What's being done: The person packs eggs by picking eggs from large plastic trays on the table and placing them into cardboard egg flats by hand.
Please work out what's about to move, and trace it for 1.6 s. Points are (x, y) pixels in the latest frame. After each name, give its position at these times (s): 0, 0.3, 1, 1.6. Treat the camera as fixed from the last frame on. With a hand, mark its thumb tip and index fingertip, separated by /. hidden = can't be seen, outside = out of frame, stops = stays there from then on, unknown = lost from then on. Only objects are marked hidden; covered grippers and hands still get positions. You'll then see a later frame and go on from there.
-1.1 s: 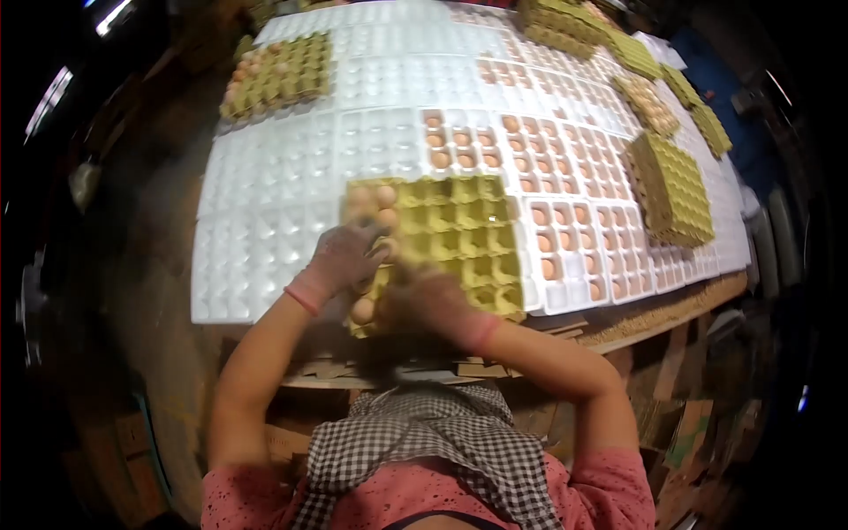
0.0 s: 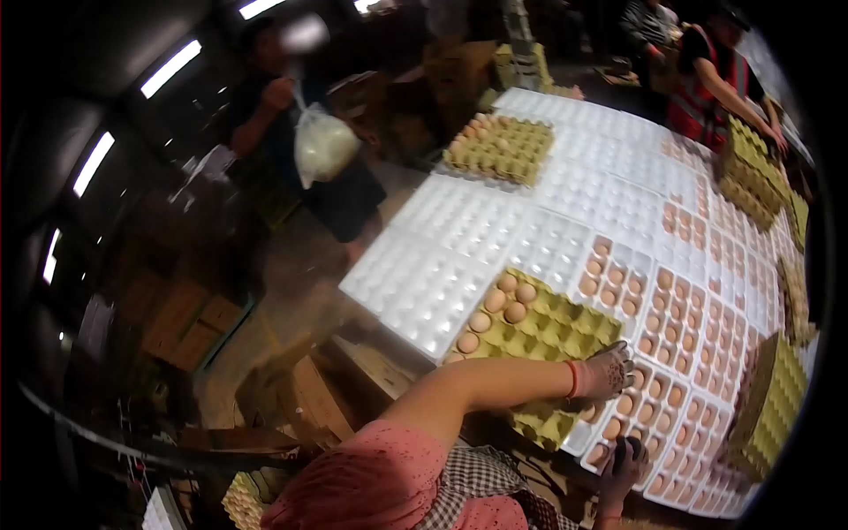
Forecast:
pair of brown eggs: (521, 302) (521, 302) (519, 300) (576, 255)
brown egg: (454, 359) (454, 359) (445, 346) (496, 261)
left hand: (605, 392)/(610, 378) (503, 315)/(508, 282) (439, 357)/(454, 337) (489, 275)/(500, 252)
right hand: (618, 451)/(626, 436) (528, 405)/(540, 371) (514, 312)/(513, 295) (557, 258)/(576, 253)

